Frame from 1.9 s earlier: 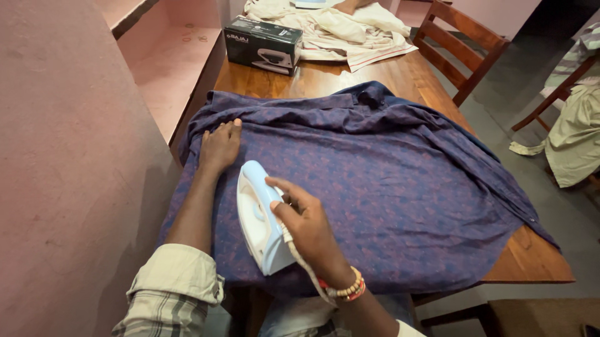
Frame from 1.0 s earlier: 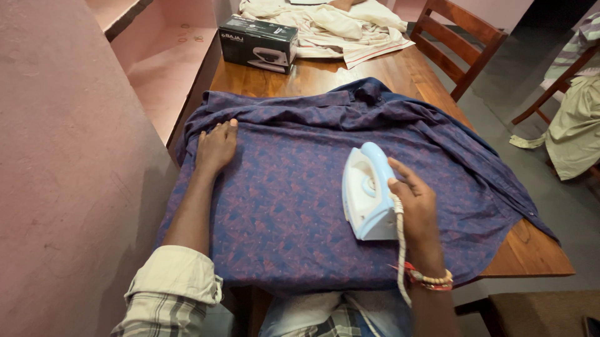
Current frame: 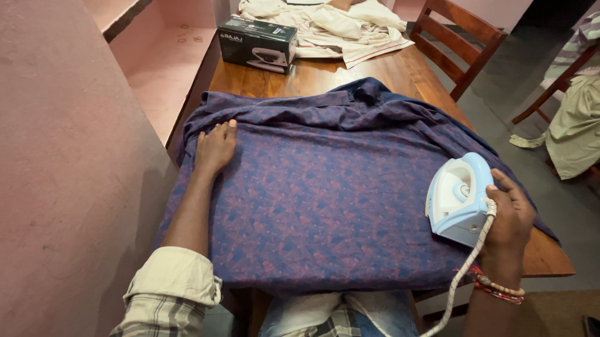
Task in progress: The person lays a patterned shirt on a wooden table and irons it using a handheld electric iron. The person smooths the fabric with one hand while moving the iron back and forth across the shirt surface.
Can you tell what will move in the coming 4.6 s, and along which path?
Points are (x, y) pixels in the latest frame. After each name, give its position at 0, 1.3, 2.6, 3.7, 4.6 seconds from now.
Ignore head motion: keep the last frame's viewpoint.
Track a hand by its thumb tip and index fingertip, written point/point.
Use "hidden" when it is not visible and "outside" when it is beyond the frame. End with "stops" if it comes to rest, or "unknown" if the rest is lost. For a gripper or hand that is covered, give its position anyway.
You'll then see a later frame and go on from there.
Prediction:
light blue and white electric iron: (461, 198) (250, 228) (364, 182) (440, 189) (344, 226)
right hand: (491, 187)/(490, 172) (264, 218)/(251, 198) (385, 170)/(380, 152) (468, 178)/(469, 160) (370, 224)/(364, 201)

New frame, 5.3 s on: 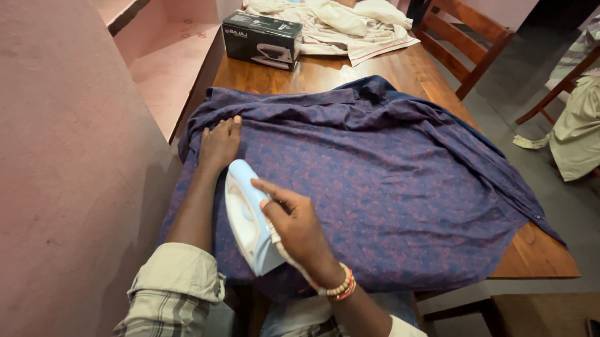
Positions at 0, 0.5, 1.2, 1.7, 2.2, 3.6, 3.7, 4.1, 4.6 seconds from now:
light blue and white electric iron: (250, 216) (302, 208) (383, 187) (439, 179) (459, 185) (289, 203) (296, 203) (333, 190) (381, 197)
left hand: (236, 119)/(233, 119) (237, 120)/(233, 119) (237, 120)/(233, 119) (236, 121)/(233, 120) (248, 129)/(238, 121) (261, 134)/(260, 129) (260, 137)/(259, 131) (263, 143)/(261, 131) (263, 142)/(261, 131)
right hand: (263, 205)/(254, 183) (317, 197)/(310, 176) (408, 177)/(403, 159) (470, 166)/(469, 150) (490, 173)/(488, 158) (301, 190)/(291, 170) (311, 189)/(302, 168) (354, 175)/(343, 158) (408, 186)/(399, 169)

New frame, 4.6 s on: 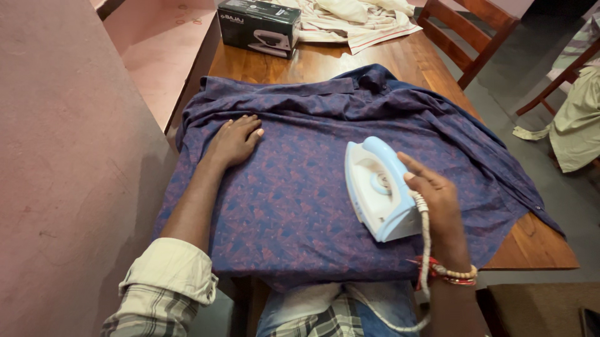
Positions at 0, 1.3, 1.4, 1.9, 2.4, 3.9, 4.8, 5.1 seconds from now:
light blue and white electric iron: (381, 188) (412, 198) (375, 208) (297, 225) (297, 218) (325, 175) (380, 179) (395, 175)
left hand: (260, 132)/(259, 121) (259, 133)/(257, 123) (260, 134)/(258, 122) (259, 129)/(257, 117) (260, 128)/(257, 116) (279, 138)/(280, 125) stops
right hand: (408, 177)/(399, 159) (443, 199)/(439, 173) (402, 209)/(395, 178) (322, 216)/(293, 191) (285, 207)/(278, 180) (309, 148)/(330, 144) (371, 150)/(386, 147) (387, 146)/(402, 146)

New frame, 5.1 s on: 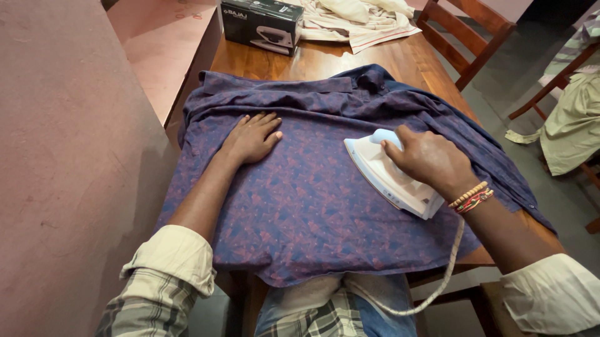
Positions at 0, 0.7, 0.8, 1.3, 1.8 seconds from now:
light blue and white electric iron: (394, 173) (431, 162) (437, 161) (441, 160) (321, 213)
right hand: (386, 144)/(400, 145) (428, 130)/(441, 132) (434, 128)/(446, 128) (431, 131)/(436, 127) (318, 198)/(309, 170)

